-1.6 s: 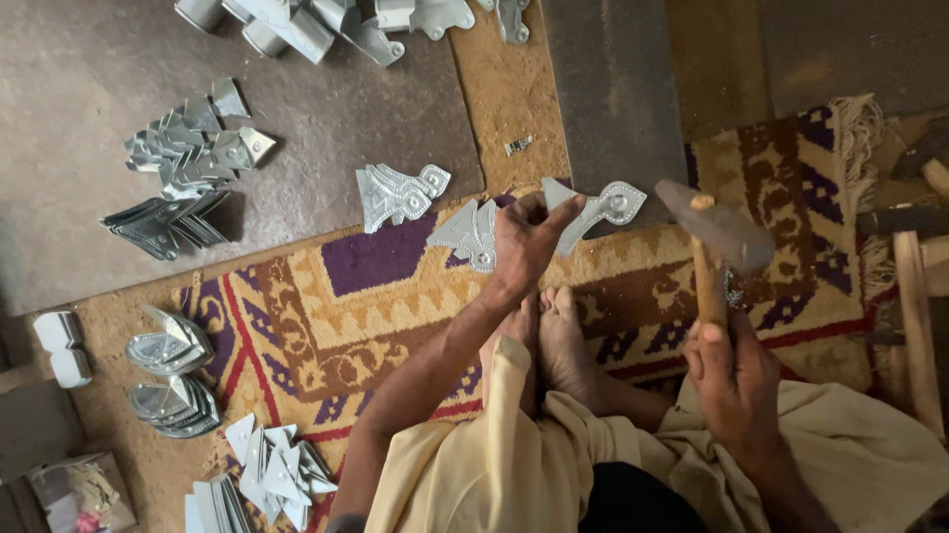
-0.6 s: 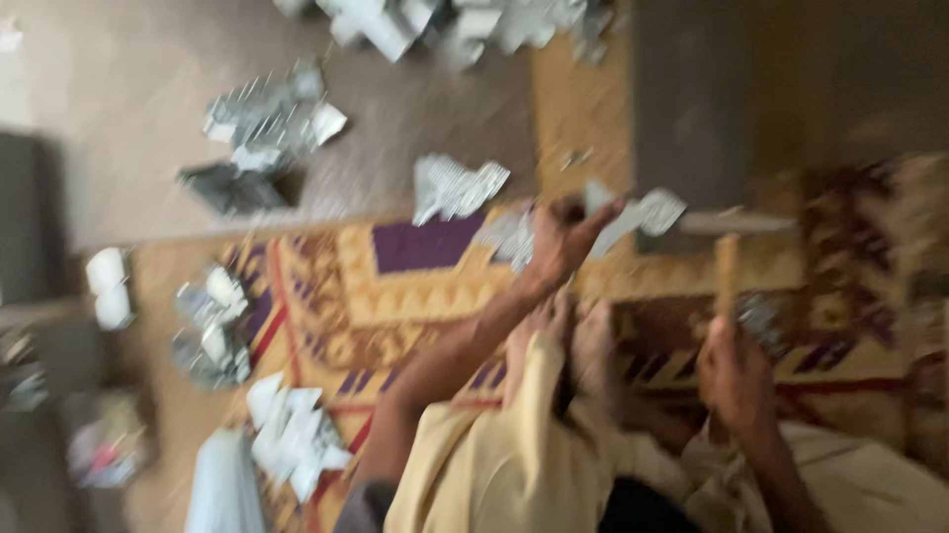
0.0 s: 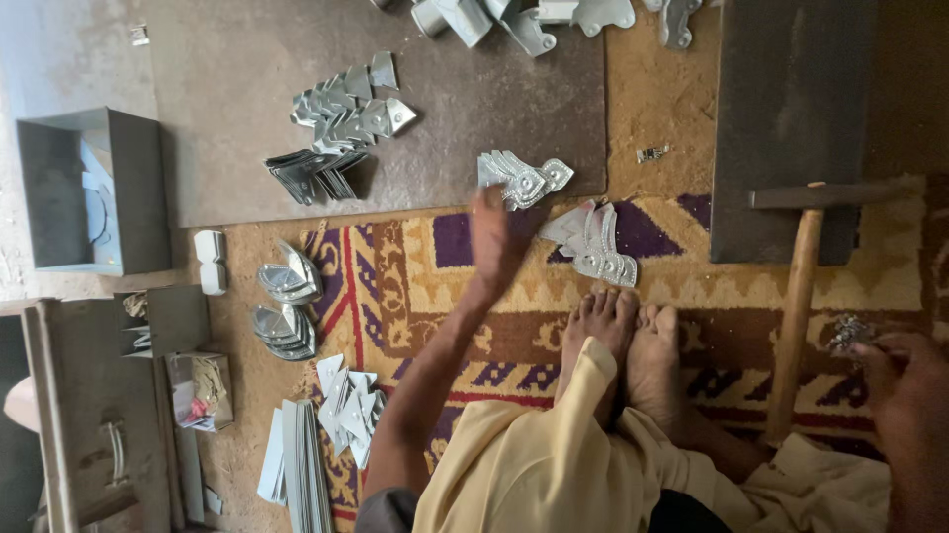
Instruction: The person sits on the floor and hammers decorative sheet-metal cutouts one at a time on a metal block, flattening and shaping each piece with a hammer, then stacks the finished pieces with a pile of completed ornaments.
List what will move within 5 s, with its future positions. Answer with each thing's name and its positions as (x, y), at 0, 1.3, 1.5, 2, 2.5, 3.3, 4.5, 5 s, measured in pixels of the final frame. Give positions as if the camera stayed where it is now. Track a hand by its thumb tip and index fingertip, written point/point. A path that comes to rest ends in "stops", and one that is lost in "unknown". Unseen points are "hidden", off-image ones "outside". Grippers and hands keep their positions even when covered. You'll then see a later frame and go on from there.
wooden-handled hammer: (799, 289) (799, 289) (799, 289) (799, 289) (799, 289) (799, 289) (866, 348) (848, 347)
embossed silver metal cutout: hidden (608, 245) (624, 255) (678, 322) (678, 314) (684, 324) (737, 226) (739, 229)
left hand: (557, 216)/(508, 171) (596, 244)/(597, 219) (613, 263)/(625, 235) (679, 349)/(697, 298) (662, 329)/(676, 291) (637, 288)/(627, 249) (704, 217)/(701, 229) (710, 217)/(695, 235)
right hand: (867, 341)/(883, 351) (765, 230)/(826, 180) (712, 290)/(805, 224) (652, 374)/(674, 288) (659, 361)/(678, 289) (655, 359)/(710, 298) (860, 360)/(827, 389) (837, 352)/(820, 373)

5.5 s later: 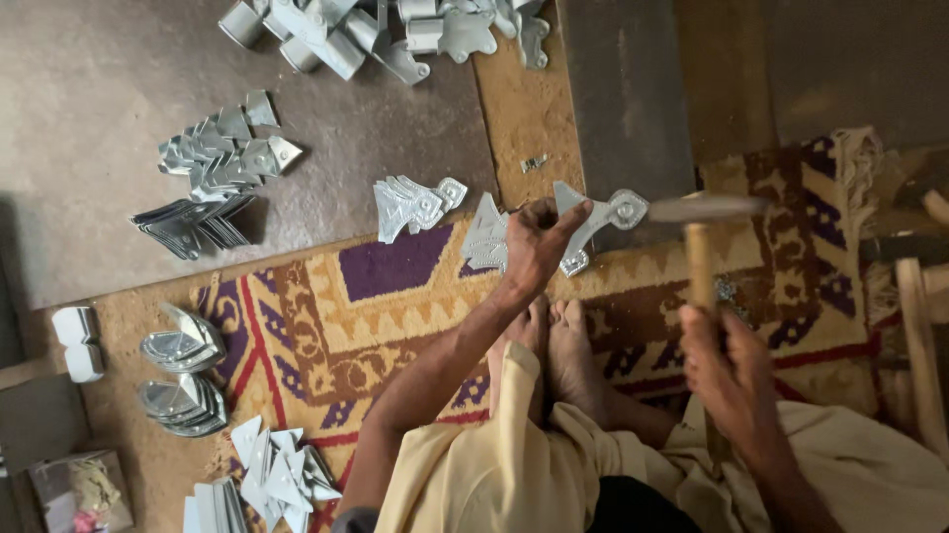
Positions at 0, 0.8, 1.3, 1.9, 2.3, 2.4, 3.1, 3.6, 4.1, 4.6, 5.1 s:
wooden-handled hammer: (703, 293) (668, 269) (671, 274) (671, 274) (671, 274) (671, 274) (725, 287) (710, 307) (679, 300) (768, 310) (666, 267)
embossed silver metal cutout: (598, 215) (432, 200) (399, 204) (399, 204) (399, 204) (399, 204) (399, 204) (399, 204) (399, 204) (399, 204) hidden
embossed silver metal cutout: (572, 250) (572, 250) (575, 241) (527, 261) (532, 252) (537, 242) (588, 223) (596, 224) (595, 223) (597, 218) (505, 204)
left hand: (584, 207)/(576, 227) (424, 190)/(417, 210) (570, 249)/(571, 197) (542, 252)/(538, 243) (514, 244)/(511, 217) (510, 247)/(510, 226) (574, 210)/(571, 222) (582, 211)/(576, 220) (586, 210)/(573, 225) (584, 204)/(577, 217) (487, 188)/(485, 206)
right hand: (695, 317)/(693, 335) (691, 270)/(664, 294) (732, 307)/(744, 313) (720, 284)/(766, 253) (624, 248)/(687, 194) (641, 265)/(710, 224) (715, 300)/(701, 324) (711, 317)/(694, 349) (682, 315)/(684, 335) (722, 335)/(709, 336) (672, 277)/(653, 309)

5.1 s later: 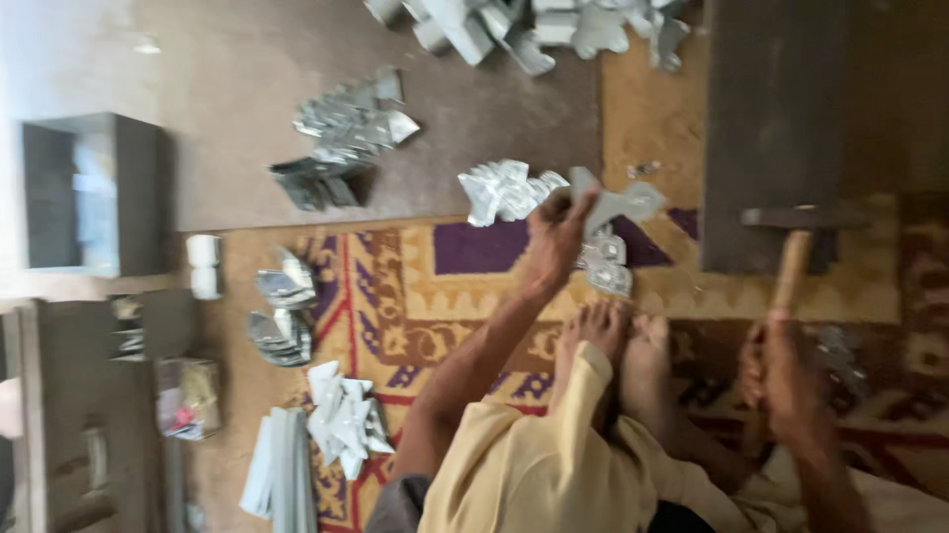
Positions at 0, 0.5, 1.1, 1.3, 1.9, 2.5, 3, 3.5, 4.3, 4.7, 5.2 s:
wooden-handled hammer: (783, 299) (794, 317) (794, 317) (794, 317) (794, 317) (794, 317) (794, 317) (794, 317) (843, 341) (840, 355) (815, 346)
embossed silver metal cutout: (611, 204) (495, 196) stops
embossed silver metal cutout: hidden (586, 234) (609, 234) (610, 233) (611, 239) (616, 237) (635, 239) (646, 231) (696, 238) (704, 244) (705, 244)
left hand: (596, 185)/(589, 203) (586, 232)/(550, 183) (603, 225)/(594, 215) (601, 225)/(599, 220) (602, 228)/(600, 224) (610, 228)/(607, 224) (616, 236)/(612, 246) (635, 222)/(636, 232) (685, 222)/(684, 234) (697, 226)/(686, 234) (700, 229)/(690, 241)
right hand: (787, 312)/(755, 342) (864, 363)/(880, 375) (891, 377)/(898, 379) (899, 383)/(912, 385) (865, 388)/(890, 388) (912, 387)/(928, 388) (934, 387)/(945, 390) (753, 252)/(821, 214) (839, 357)/(811, 384) (841, 389)/(809, 408) (801, 361)/(816, 373)

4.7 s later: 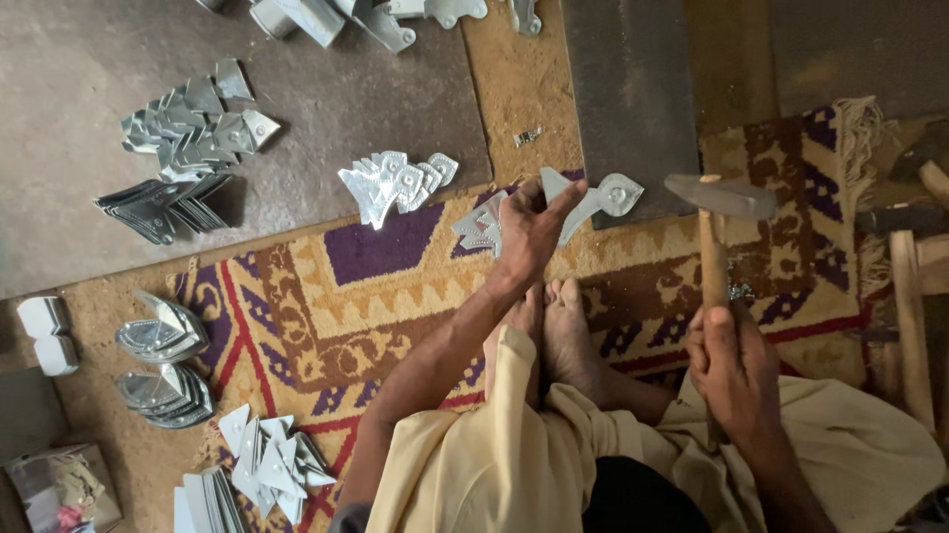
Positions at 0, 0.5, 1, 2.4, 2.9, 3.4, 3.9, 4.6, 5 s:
wooden-handled hammer: (715, 281) (695, 277) (710, 286) (665, 253) (665, 253) (665, 253) (665, 253) (719, 258) (724, 284)
embossed silver metal cutout: (589, 201) (589, 201) (590, 193) (371, 179) stops
embossed silver metal cutout: hidden hidden hidden (497, 231) (497, 231) (497, 231) (526, 219) (583, 189) (597, 197)
left hand: (579, 185)/(571, 194) (582, 187)/(576, 200) (583, 176)/(581, 182) (494, 224)/(470, 192) (519, 261)/(478, 191) (520, 259)/(473, 193) (514, 233)/(510, 224) (564, 180)/(566, 191) (578, 187)/(580, 193)
right hand: (720, 312)/(698, 334) (686, 293)/(700, 301) (716, 309)/(713, 316) (729, 292)/(743, 298) (745, 259)/(751, 254) (624, 226)/(655, 191) (614, 285)/(637, 267) (688, 274)/(688, 301) (723, 290)/(702, 319)

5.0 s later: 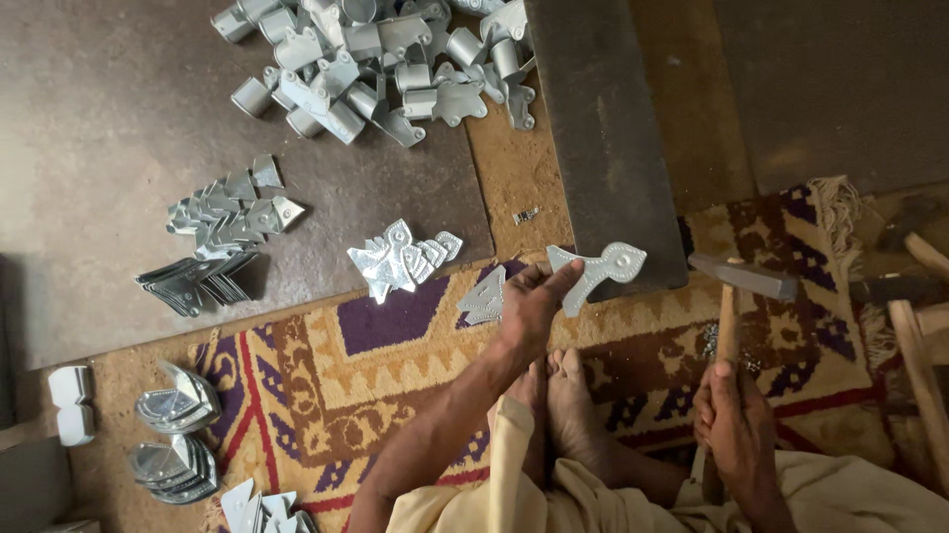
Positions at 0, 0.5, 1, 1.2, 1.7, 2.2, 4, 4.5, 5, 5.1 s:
wooden-handled hammer: (725, 355) (722, 362) (684, 350) (686, 349) (698, 358) (681, 343) (655, 328) stops
embossed silver metal cutout: (593, 272) (594, 275) (594, 277) (596, 275) (599, 274) (590, 263) (391, 263) stops
embossed silver metal cutout: hidden hidden hidden hidden hidden hidden (498, 299) (498, 299) (540, 294) (559, 287)
left hand: (575, 263)/(577, 269) (578, 267)/(574, 278) (582, 268)/(571, 284) (582, 266)/(573, 279) (583, 264)/(575, 276) (577, 253)/(570, 267) (510, 319)/(464, 267) (509, 327)/(469, 284) (520, 287)/(521, 288) (536, 276)/(535, 281)
right hand: (724, 361)/(708, 391) (721, 380)/(703, 401) (688, 372)/(690, 382) (683, 387)/(690, 365) (697, 369)/(697, 377) (677, 359)/(684, 383) unknown

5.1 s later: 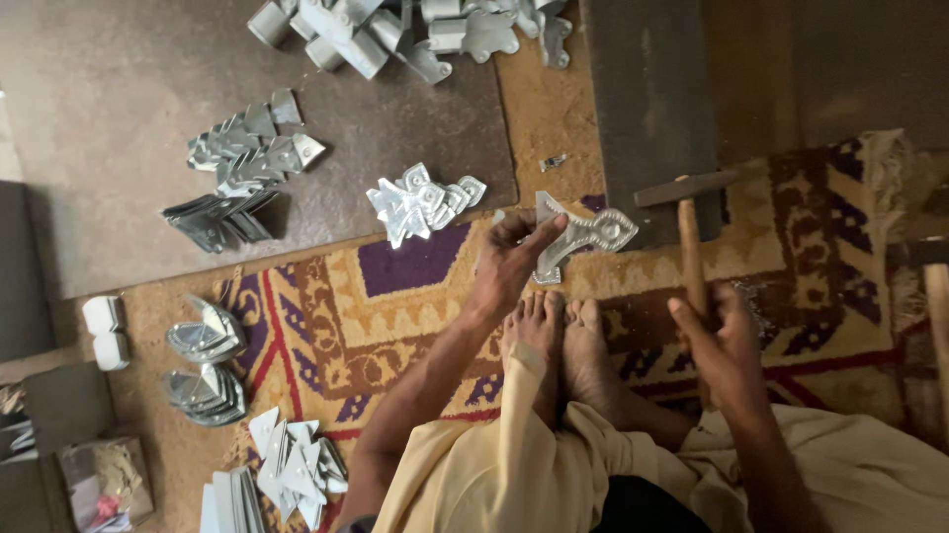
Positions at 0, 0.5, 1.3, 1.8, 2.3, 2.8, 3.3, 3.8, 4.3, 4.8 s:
wooden-handled hammer: (694, 277) (736, 307) (712, 301) (845, 343) (682, 266) (687, 278) stops
embossed silver metal cutout: (583, 234) (612, 218) (619, 225) (615, 218) (499, 208) (405, 210) stops
embossed silver metal cutout: hidden hidden hidden hidden hidden (511, 246) (511, 246) (511, 241) (558, 274) (578, 305)
left hand: (560, 220)/(558, 227) (593, 212)/(592, 228) (601, 215)/(588, 230) (596, 208)/(587, 223) (478, 193)/(483, 200) (505, 248)/(462, 211) (527, 255)/(485, 227) (528, 260)/(482, 226) (567, 285)/(559, 267) (582, 328)/(591, 277)
right hand: (682, 297)/(710, 288) (737, 324)/(717, 354) (705, 326)/(709, 343) (764, 344)/(749, 340) (695, 281)/(670, 315) (760, 314)/(768, 324) (774, 328)/(784, 328) (646, 239)/(671, 220) (551, 345)/(611, 268) (557, 359)/(566, 291)

